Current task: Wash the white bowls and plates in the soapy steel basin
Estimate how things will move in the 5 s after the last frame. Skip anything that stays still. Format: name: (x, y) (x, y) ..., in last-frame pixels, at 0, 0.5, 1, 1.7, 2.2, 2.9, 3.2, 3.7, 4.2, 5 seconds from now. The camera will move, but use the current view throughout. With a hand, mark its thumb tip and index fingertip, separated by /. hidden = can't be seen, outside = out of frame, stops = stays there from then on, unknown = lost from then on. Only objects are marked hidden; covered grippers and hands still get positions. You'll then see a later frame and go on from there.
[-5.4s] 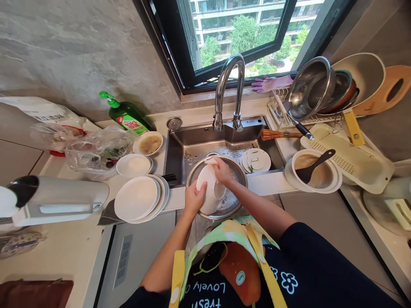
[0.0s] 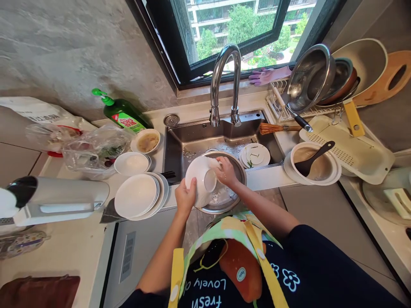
white dishcloth: (213, 163) (211, 161) (211, 165) (212, 170) (206, 176) (222, 168) (212, 160) (205, 180) (212, 192) (208, 172)

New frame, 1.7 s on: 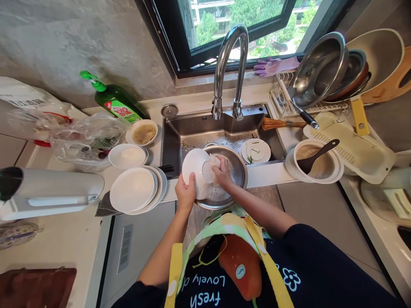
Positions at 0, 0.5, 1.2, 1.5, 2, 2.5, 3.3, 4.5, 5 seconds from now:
white dishcloth: (213, 165) (207, 172) (223, 164) (213, 156) (206, 176) (212, 188) (210, 167) hidden (221, 167)
left hand: (194, 174)/(192, 173) (194, 175)/(194, 176) (195, 175)/(194, 177) (199, 175)/(197, 175) (199, 175)/(199, 180) (194, 174)/(193, 175) (194, 180)/(193, 178) (199, 181)/(197, 181) (194, 182)/(193, 181)
right hand: (216, 167)/(215, 161) (209, 177)/(205, 175) (221, 169)/(218, 165) (213, 157)/(214, 154) (202, 179)/(205, 178) (212, 191)/(214, 190) (213, 167)/(210, 160) unknown

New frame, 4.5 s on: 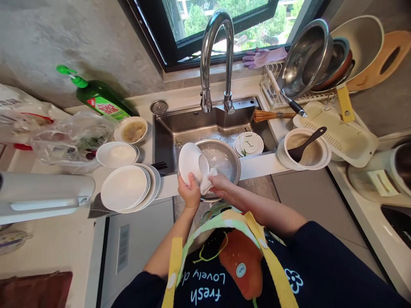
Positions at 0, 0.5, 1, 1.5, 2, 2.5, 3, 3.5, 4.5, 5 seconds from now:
white dishcloth: hidden (214, 160) (200, 161) (209, 173) (206, 158) (194, 149) hidden hidden (200, 168) (209, 166)
left hand: (191, 175)/(189, 174) (186, 175)/(185, 175) (187, 173)/(185, 171) (189, 173)/(188, 173) (189, 174)/(188, 175) (190, 172)/(189, 179) (188, 174)/(188, 175) (204, 183)/(200, 175) (186, 171)/(187, 171) (186, 171)/(187, 171)

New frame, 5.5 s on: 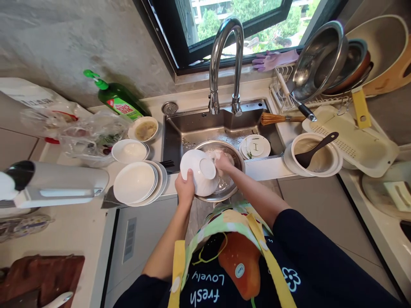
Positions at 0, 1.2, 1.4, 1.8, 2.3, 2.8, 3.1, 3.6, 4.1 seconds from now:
wide white bowl: (199, 172) (200, 172) (202, 169) (217, 172) (216, 172) (202, 174) (201, 175) (205, 175) (206, 182)
white dishcloth: (216, 156) (190, 149) (206, 150) hidden hidden hidden (218, 160) (213, 165) (200, 179)
left hand: (190, 170)/(191, 170) (195, 169)/(194, 167) (196, 169)/(195, 168) (213, 179)/(214, 178) (208, 186)/(206, 174) (192, 187)/(195, 174) (195, 187)/(190, 169) (202, 190)/(200, 172) (204, 190)/(203, 173)
right hand: (216, 159)/(217, 156) (194, 151)/(188, 150) (207, 149)/(204, 147) unknown

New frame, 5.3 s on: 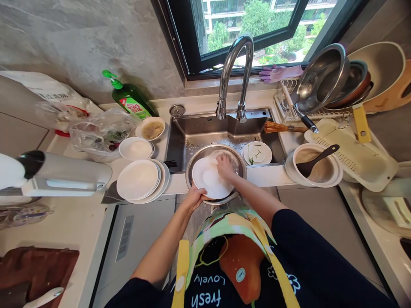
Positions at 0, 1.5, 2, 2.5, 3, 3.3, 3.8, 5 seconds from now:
wide white bowl: (211, 177) (211, 177) (206, 189) (206, 174) (206, 165) (211, 157) hidden (173, 151)
white dishcloth: (222, 163) (221, 169) (191, 181) (224, 174) hidden hidden hidden hidden
left hand: (207, 193)/(203, 175) (207, 193)/(201, 174) (206, 192)/(205, 178) (204, 192)/(197, 172) (202, 191)/(189, 164) (199, 181)/(194, 163) (159, 192)/(153, 190) (154, 195)/(147, 185)
right hand: (220, 166)/(217, 161) (221, 172)/(220, 164) (194, 178)/(190, 179) (223, 181)/(221, 178) (219, 160)/(219, 157) (232, 151)/(233, 147) unknown

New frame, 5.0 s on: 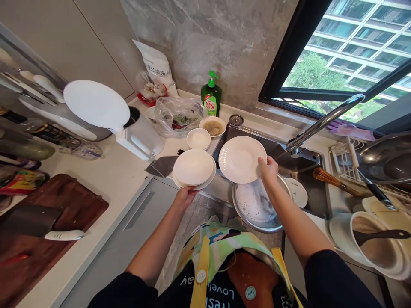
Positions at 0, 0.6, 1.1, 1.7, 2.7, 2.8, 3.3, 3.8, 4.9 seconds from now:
wide white bowl: (242, 159) (232, 155) (223, 150) (215, 153) (210, 174) (210, 175) (206, 177) (195, 186) (195, 186)
stack of white plates: (194, 169) (194, 167) (194, 166) (185, 166) (190, 164) (191, 164) (186, 164) stops
left hand: (196, 186)/(191, 173) (193, 186)/(188, 172) (193, 185)/(188, 171) (183, 186)/(178, 172) (184, 184)/(180, 169) (184, 184)/(179, 169) (182, 185)/(178, 171) (172, 177)/(174, 173) unknown
right hand: (261, 157)/(258, 158) (247, 154)/(245, 155) (235, 152)/(232, 153) (223, 153)/(221, 154) (215, 166)/(211, 167) (214, 166)/(211, 167) (211, 163)/(208, 164) unknown

